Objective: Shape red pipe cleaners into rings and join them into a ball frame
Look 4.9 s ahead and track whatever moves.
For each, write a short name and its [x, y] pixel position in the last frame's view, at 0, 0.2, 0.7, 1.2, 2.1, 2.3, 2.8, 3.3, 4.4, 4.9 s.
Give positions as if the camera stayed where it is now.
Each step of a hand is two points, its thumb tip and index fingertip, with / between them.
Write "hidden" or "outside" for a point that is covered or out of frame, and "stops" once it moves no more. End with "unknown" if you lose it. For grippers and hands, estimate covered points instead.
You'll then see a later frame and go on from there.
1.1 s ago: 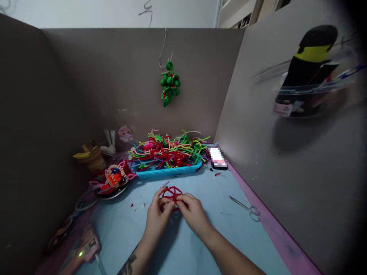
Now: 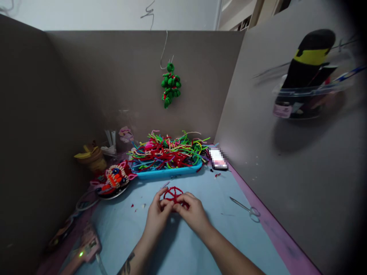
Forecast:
left hand: [174, 201]/[168, 188] [173, 200]/[168, 189] [176, 207]/[168, 188] [175, 207]/[170, 189] [171, 205]/[173, 192] [170, 206]/[175, 194] [170, 208]/[179, 199] [168, 204]/[171, 189] [168, 201]/[165, 186] [174, 202]/[171, 194]
right hand: [172, 204]/[176, 206] [174, 206]/[174, 205] [177, 205]/[172, 204] [178, 205]/[175, 203] [177, 207]/[175, 208] [179, 207]/[176, 208] [185, 208]/[180, 210] [179, 205]/[174, 204] [182, 198]/[179, 201] [179, 202]/[175, 205]

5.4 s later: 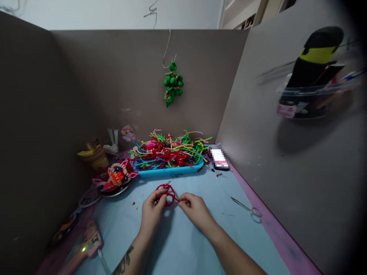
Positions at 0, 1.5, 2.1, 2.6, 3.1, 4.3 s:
red pipe cleaner ball frame: [167, 196] [175, 202] [172, 196] [174, 198] [173, 201] [177, 210]
left hand: [165, 195]/[166, 191] [173, 198]/[171, 195] [169, 196]/[166, 193] [171, 198]/[167, 195] [170, 196]/[167, 194] [177, 204]/[176, 201]
right hand: [181, 203]/[177, 202] [179, 198]/[180, 200] [172, 209]/[164, 207] [171, 208]/[166, 209] [169, 228]/[165, 235] [181, 199]/[179, 205]

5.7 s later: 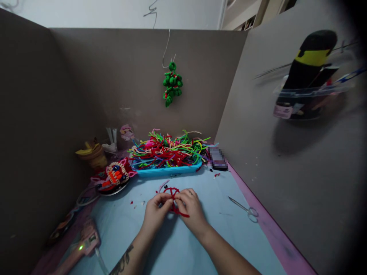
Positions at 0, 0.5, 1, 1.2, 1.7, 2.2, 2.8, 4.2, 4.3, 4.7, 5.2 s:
left hand: [173, 200]/[172, 198] [168, 197]/[169, 195] [176, 205]/[176, 203] [171, 198]/[171, 194] [170, 197]/[170, 190] [173, 198]/[171, 192] [173, 198]/[172, 195] [174, 202]/[173, 196] [172, 201]/[172, 194] [172, 199]/[167, 186] [170, 197]/[171, 192]
right hand: [179, 199]/[173, 200] [174, 205]/[172, 206] [189, 185]/[190, 186] [182, 191]/[182, 188] [177, 199]/[176, 201] [177, 198]/[178, 202] [176, 200]/[176, 203] [176, 198]/[178, 203] [175, 197]/[179, 204] [178, 193]/[179, 200] [176, 195]/[175, 198]

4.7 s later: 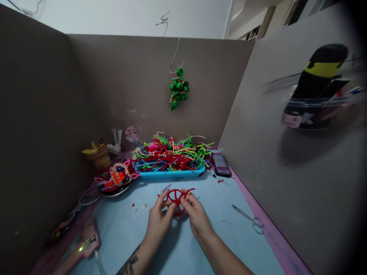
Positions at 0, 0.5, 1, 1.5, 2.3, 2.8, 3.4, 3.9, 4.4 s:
left hand: [174, 203]/[170, 190] [173, 201]/[173, 196] [174, 201]/[174, 197] [175, 203]/[174, 197] [173, 201]/[171, 196] [174, 203]/[173, 197] [173, 201]/[172, 196] [177, 204]/[176, 198] [173, 201]/[172, 195]
right hand: [181, 197]/[181, 205] [179, 200]/[178, 203] [176, 204]/[175, 204] [177, 204]/[177, 207] [186, 199]/[183, 202] [182, 201]/[181, 204] [176, 219]/[175, 203] [176, 210]/[175, 206] [177, 210]/[175, 198]

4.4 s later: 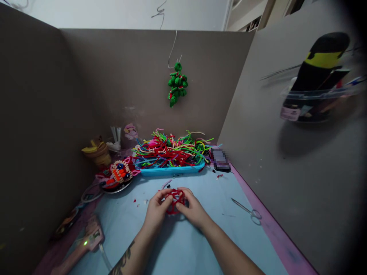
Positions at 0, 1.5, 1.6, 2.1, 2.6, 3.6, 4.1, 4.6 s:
red pipe cleaner ball frame: [175, 202] [173, 196] [172, 196] [177, 200] [176, 199] [173, 196] [169, 195] [169, 195]
left hand: [173, 196]/[172, 191] [171, 194]/[169, 190] [171, 193]/[169, 190] [178, 200]/[175, 194] [175, 198]/[172, 191] [171, 194]/[167, 190] [167, 191]/[162, 184] [169, 192]/[163, 186]
right hand: [178, 204]/[175, 193] [175, 217]/[173, 223] [179, 208]/[176, 207] [181, 197]/[180, 203] [180, 200]/[177, 200] [184, 202]/[176, 195] [172, 212]/[168, 212] [170, 218]/[166, 220]

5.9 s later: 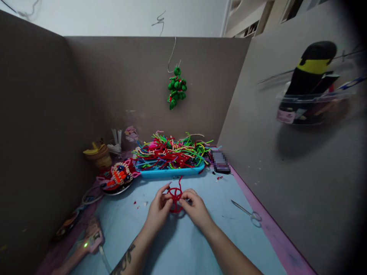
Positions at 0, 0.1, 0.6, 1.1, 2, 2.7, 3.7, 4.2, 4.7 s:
red pipe cleaner ball frame: [175, 200] [177, 196] [177, 191] [181, 191] [177, 192] [177, 190] [174, 199] [175, 200] [172, 197]
left hand: [174, 199]/[171, 186] [172, 197]/[167, 186] [178, 200]/[177, 205] [177, 201]/[177, 207] [171, 195]/[170, 202] [175, 198]/[172, 191] [175, 197]/[173, 193] [180, 203]/[178, 202] [175, 201]/[172, 198]
right hand: [181, 199]/[181, 202] [183, 196]/[183, 200] [183, 194]/[182, 194] [187, 191]/[188, 193] [184, 195]/[182, 190] unknown

